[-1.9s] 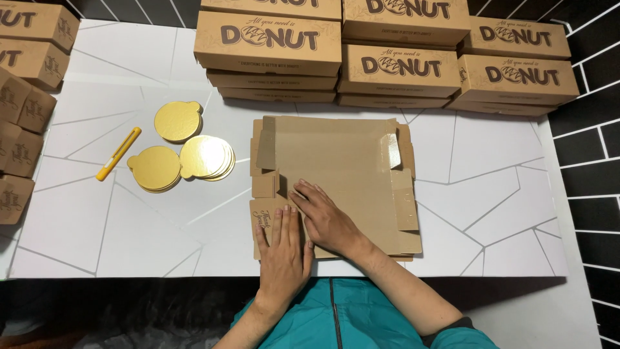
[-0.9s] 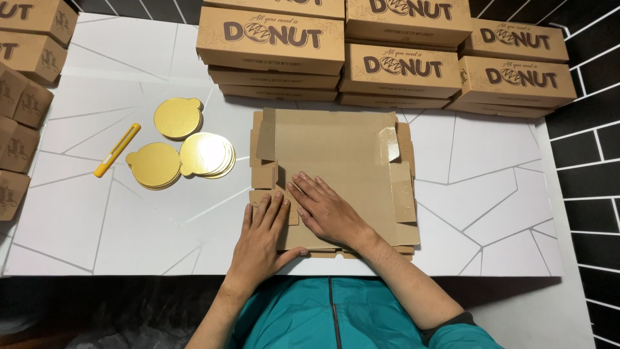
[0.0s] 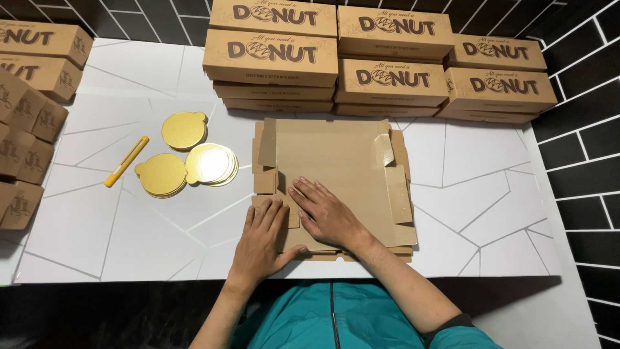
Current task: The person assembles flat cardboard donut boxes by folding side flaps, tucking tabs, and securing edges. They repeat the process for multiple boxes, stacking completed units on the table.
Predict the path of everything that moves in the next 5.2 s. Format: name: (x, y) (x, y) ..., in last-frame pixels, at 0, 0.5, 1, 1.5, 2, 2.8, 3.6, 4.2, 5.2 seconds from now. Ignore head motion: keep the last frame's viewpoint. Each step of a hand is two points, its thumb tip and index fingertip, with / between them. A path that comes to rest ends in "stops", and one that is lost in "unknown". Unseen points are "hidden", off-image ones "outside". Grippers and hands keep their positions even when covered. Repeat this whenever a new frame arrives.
left hand: (308, 249)/(287, 207) (306, 253)/(280, 243) (309, 255)/(286, 210) (309, 253)/(286, 208) (287, 226)/(270, 212) (285, 246)/(254, 237) (303, 258)/(294, 237) (310, 265)/(294, 237) (288, 248)/(268, 229)
right hand: (299, 215)/(287, 192) (300, 213)/(289, 189) (300, 211)/(289, 185) (300, 210)/(289, 184) (302, 211)/(292, 186) (301, 213)/(292, 188) (303, 223)/(293, 210) (303, 240)/(287, 227) (308, 234)/(295, 214)

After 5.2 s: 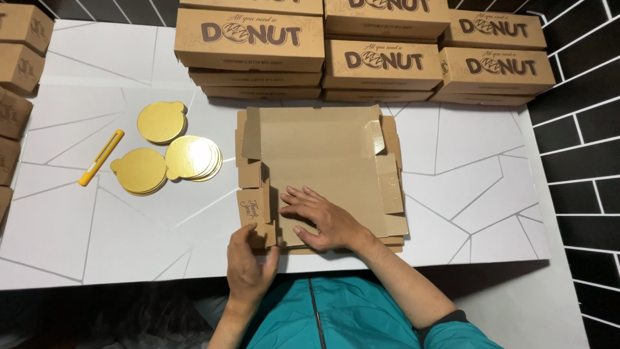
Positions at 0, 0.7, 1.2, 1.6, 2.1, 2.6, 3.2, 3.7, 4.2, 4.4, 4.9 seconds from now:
left hand: (275, 244)/(253, 227) (291, 219)/(288, 202) (359, 154)/(344, 125) (358, 148)/(346, 122) (357, 147)/(344, 123) (357, 148)/(346, 133) (381, 118)/(372, 127) (379, 120)/(374, 123) stops
right hand: (294, 230)/(280, 210) (320, 192)/(311, 182) (368, 124)/(382, 103) (379, 126)/(376, 105) (376, 119)/(372, 108) (378, 131)/(384, 106) (375, 128)/(378, 112) (381, 123)/(379, 124) (383, 123)/(378, 126) stops

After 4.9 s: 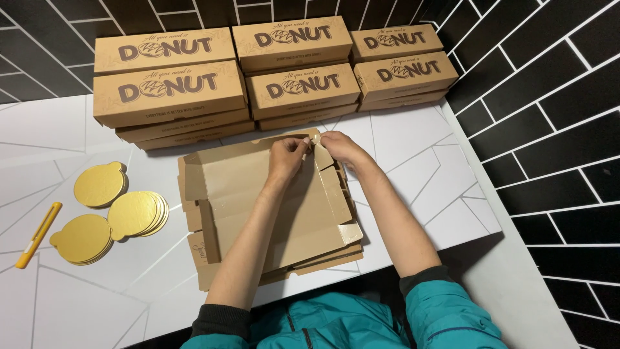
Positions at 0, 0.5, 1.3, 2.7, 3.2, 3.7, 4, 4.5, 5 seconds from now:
left hand: (307, 142)/(309, 145) (307, 141)/(309, 145) (311, 149)/(309, 141) (309, 189)/(309, 173) (187, 171)/(167, 159) (196, 180)/(188, 168) (193, 179)/(189, 174) (187, 176)/(193, 182) (189, 175)/(196, 178)
right hand: (318, 142)/(311, 142) (312, 143)/(313, 143) (319, 147)/(314, 144) (336, 159)/(332, 150) (264, 181)/(257, 167) (187, 163)/(182, 157) (196, 158)/(192, 155) (200, 180)/(202, 164) (198, 176)/(199, 170)

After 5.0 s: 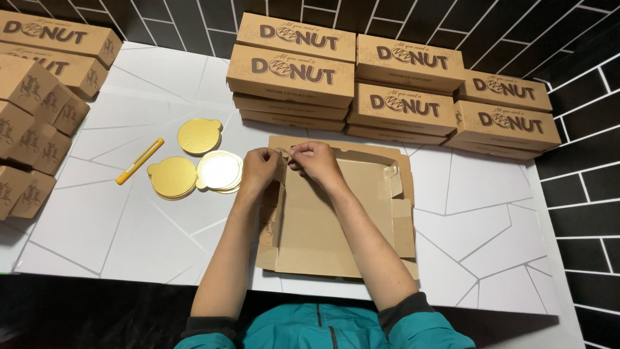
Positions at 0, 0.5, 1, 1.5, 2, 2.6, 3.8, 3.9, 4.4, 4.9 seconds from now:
left hand: (276, 153)/(279, 158) (277, 150)/(284, 156) (280, 149)/(286, 156) (285, 150)/(286, 156) (283, 154)/(285, 157) (283, 154)/(286, 158) (285, 153)/(288, 157) (283, 154)/(287, 152) (283, 154)/(287, 151) (294, 161)/(282, 141)
right hand: (291, 156)/(291, 152) (292, 154)/(292, 150) (292, 153)/(291, 150) (293, 154)/(290, 150) (293, 156)/(289, 151) (294, 152)/(289, 151) (292, 160)/(287, 149) (292, 161)/(287, 150) (291, 170)/(287, 160) (368, 172)/(364, 161)

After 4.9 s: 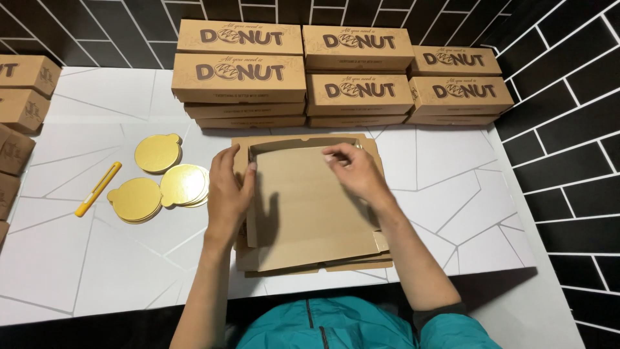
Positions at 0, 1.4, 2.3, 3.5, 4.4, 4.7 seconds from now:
left hand: (251, 164)/(237, 146) (361, 226)/(357, 192) (359, 206)/(346, 195) (364, 198)/(357, 203) (362, 196)/(354, 197) (361, 201)/(350, 202)
right hand: (330, 162)/(324, 152) (374, 182)/(370, 174) (374, 201)/(378, 198) (379, 194)/(377, 194) (375, 193)/(376, 196) (374, 193)/(375, 196)

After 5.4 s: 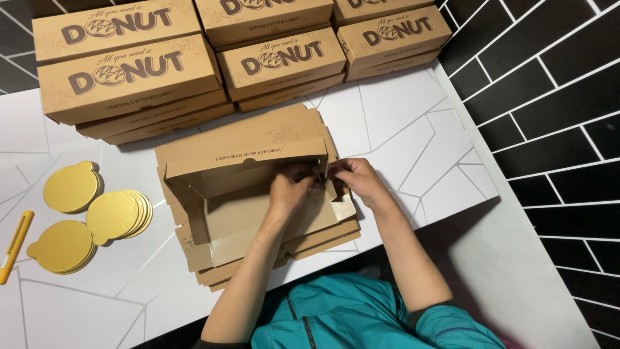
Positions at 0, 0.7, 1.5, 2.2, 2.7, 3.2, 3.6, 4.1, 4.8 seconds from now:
foldable brown cardboard donut box: (258, 200) (259, 199) (257, 199) (251, 195) (255, 191) (250, 187) (249, 186) (261, 194) (254, 188)
left hand: (317, 177)/(309, 176) (324, 177)/(316, 170) (322, 188)/(321, 182) (233, 200)/(234, 201) (190, 210)/(184, 207) (187, 215)/(178, 195) (183, 212)/(169, 192) (174, 213)/(179, 210) (186, 212)/(191, 213)
right hand: (326, 173)/(326, 173) (322, 177)/(323, 175) (324, 182)/(320, 177) (335, 169)/(337, 170) (213, 215)/(208, 198) (175, 206)/(190, 192) (180, 198)/(194, 194) (198, 221)/(217, 226) (187, 203)/(207, 217)

